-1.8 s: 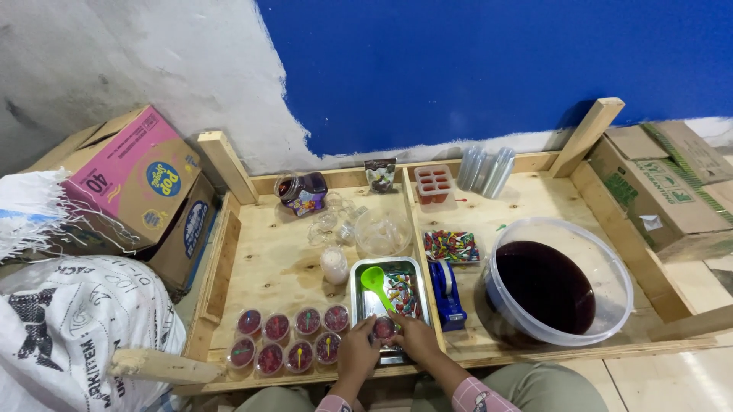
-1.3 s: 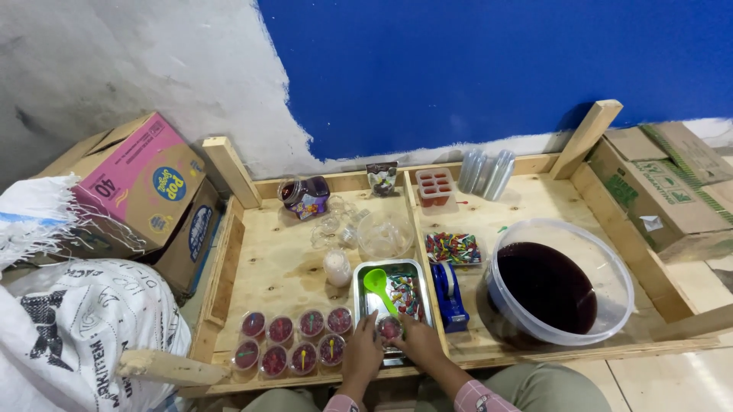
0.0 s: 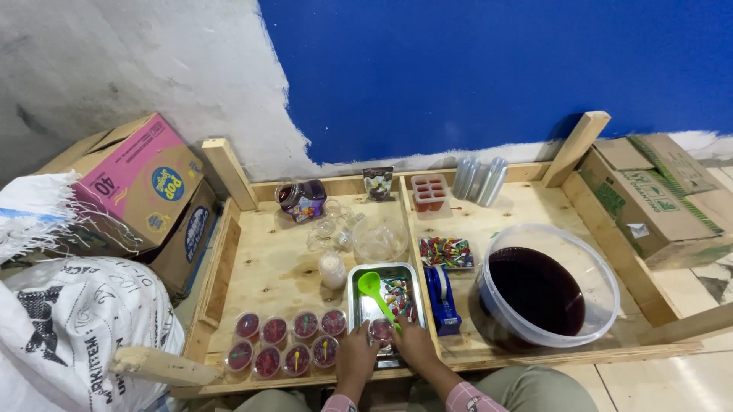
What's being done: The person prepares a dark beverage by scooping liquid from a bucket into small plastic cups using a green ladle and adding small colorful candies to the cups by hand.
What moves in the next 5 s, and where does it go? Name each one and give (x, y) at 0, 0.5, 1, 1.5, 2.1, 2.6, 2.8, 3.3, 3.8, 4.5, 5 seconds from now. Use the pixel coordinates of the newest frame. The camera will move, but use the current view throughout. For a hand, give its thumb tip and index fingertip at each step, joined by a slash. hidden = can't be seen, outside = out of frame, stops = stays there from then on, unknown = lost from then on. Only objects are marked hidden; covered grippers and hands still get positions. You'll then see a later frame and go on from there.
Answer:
left hand: (375, 343)/(365, 321) (370, 338)/(365, 327) (374, 335)/(369, 321) (371, 337)/(367, 322) (372, 339)/(371, 324) (369, 336)/(370, 321) (370, 334)/(372, 320) (377, 331)/(370, 323) (382, 338)/(380, 331) (385, 336)/(382, 324) (386, 335)/(386, 322)
right hand: (392, 331)/(398, 318) (388, 329)/(399, 314) (387, 333)/(393, 311) (385, 330)/(397, 322) (391, 336)/(400, 334) (390, 333)/(398, 333) (390, 330)/(396, 333) (394, 326)/(396, 333) (399, 329)/(398, 326) (400, 322)/(390, 334) (398, 325)/(389, 333)

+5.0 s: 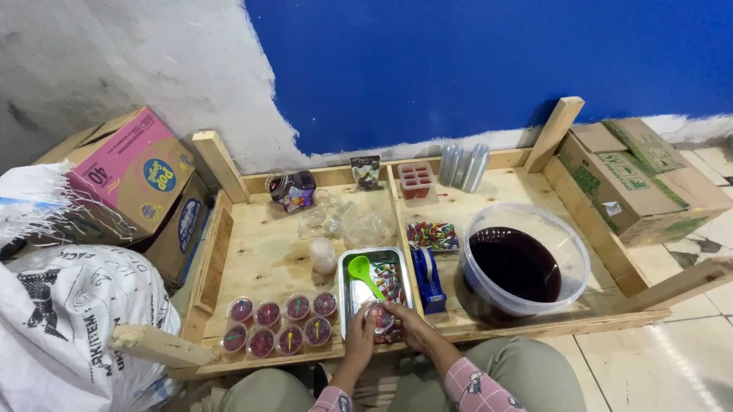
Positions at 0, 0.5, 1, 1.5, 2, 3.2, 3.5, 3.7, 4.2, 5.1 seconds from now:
small lidded plastic cup of dark red drink: (379, 318) (379, 321) (377, 321) (378, 323) (380, 324) (381, 314) (378, 318) (382, 320) (390, 305) (386, 310)
left hand: (374, 312)/(374, 301) (362, 304)/(377, 326) (360, 304)/(379, 317) (364, 306)/(376, 321) (368, 307)/(377, 321) (370, 304)/(374, 300) (371, 305)/(374, 299) (374, 307)/(377, 304) (396, 322)/(375, 290) (374, 307)/(377, 297)
right hand: (386, 303)/(378, 312) (384, 305)/(377, 310) (387, 300)/(377, 318) (385, 305)/(377, 316) (387, 301)/(376, 315) (393, 298)/(382, 307) (388, 303)/(380, 312) (385, 305)/(378, 315) (400, 293)/(388, 298) (395, 297)/(384, 300)

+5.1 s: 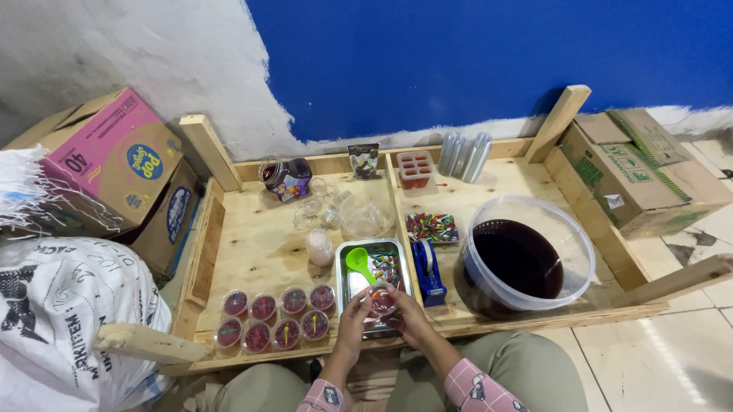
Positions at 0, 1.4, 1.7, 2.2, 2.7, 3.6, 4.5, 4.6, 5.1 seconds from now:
small lidded plastic cup of dark red drink: (381, 302) (383, 313) (382, 315) (380, 318) (379, 320) (366, 310) (372, 295) (373, 296) (372, 303)
left hand: (369, 299)/(373, 289) (369, 301)/(379, 307) (370, 303)/(378, 307) (365, 296)/(380, 315) (369, 300)/(377, 315) (352, 293)/(366, 311) (373, 311)/(362, 294) (373, 311)/(363, 294) (370, 314)/(358, 298)
right hand: (391, 289)/(380, 292) (389, 291)/(378, 299) (390, 294)/(380, 297) (385, 296)/(377, 302) (384, 299)/(376, 304) (373, 316)/(369, 311) (379, 303)/(375, 300) (380, 304)/(375, 300) (382, 305)/(377, 295)

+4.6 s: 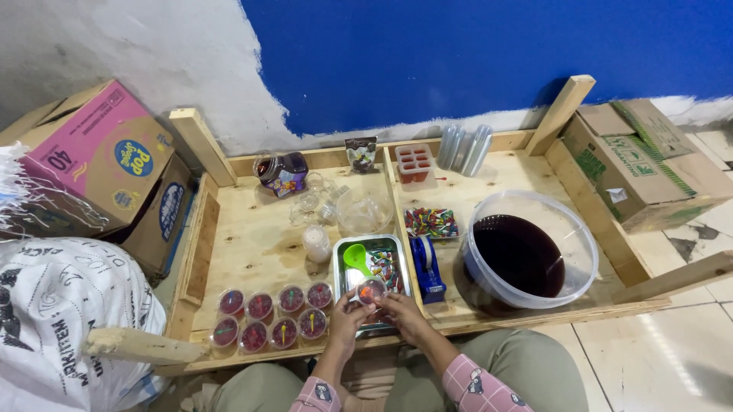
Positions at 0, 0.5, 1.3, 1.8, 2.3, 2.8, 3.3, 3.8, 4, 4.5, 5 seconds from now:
small lidded plastic cup of dark red drink: (371, 293) (370, 300) (366, 303) (371, 298) (377, 293) (383, 287) (361, 301) stops
left hand: (371, 309)/(360, 291) (368, 312)/(355, 295) (360, 316)/(354, 290) (377, 291)/(380, 277) (380, 288)/(379, 288) (383, 290)/(382, 271) (366, 317)/(364, 300) (358, 309)/(354, 289) (356, 307)/(353, 291) (355, 307)/(352, 293) (360, 314)/(356, 277)
right hand: (378, 301)/(373, 298) (380, 302)/(375, 291) (384, 305)/(381, 288) (382, 286)/(383, 277) (384, 286)/(386, 286) (387, 283)/(388, 272) (387, 286)/(391, 268) (370, 284)/(369, 277) (382, 269)/(381, 267) (386, 272)/(376, 274) (376, 282)/(366, 272)

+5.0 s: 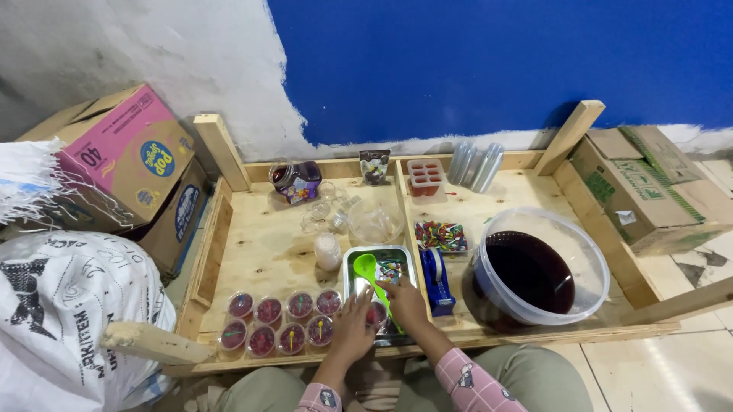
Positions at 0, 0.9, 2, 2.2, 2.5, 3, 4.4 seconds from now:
left hand: (373, 327)/(370, 289) (383, 335)/(370, 312) (378, 332)/(369, 313) (378, 334)/(370, 316) (377, 333)/(369, 313) (403, 330)/(397, 311) (457, 344)/(448, 319)
right hand: (389, 296)/(379, 284) (376, 306)/(375, 302) (415, 314)/(413, 304) (446, 305)/(447, 298) (457, 293)/(455, 292) (447, 296)/(446, 295) (451, 307)/(452, 312)

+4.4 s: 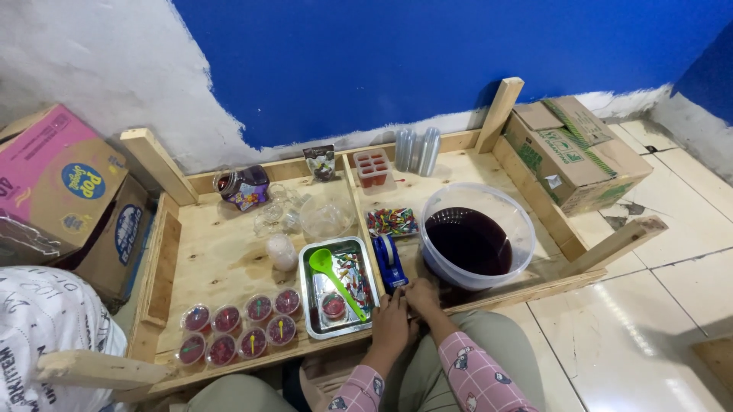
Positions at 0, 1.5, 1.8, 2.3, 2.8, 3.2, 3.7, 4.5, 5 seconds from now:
strip of clear tape: (400, 290) (326, 296) (326, 294) (326, 293) (332, 297) (333, 298) (332, 300) hidden hidden
left hand: (413, 321)/(403, 299) (324, 302)/(326, 297) (322, 299)/(322, 296) (323, 296)/(325, 294) (324, 316)/(322, 300) (330, 319)/(324, 302) stops
right hand: (407, 288)/(408, 293) (330, 300)/(331, 302) (332, 302)/(330, 303) (331, 299)/(329, 299) (339, 297)/(338, 298) (341, 298)/(341, 298) (339, 302)/(341, 304) (335, 303)/(343, 309) (338, 309)/(348, 302)

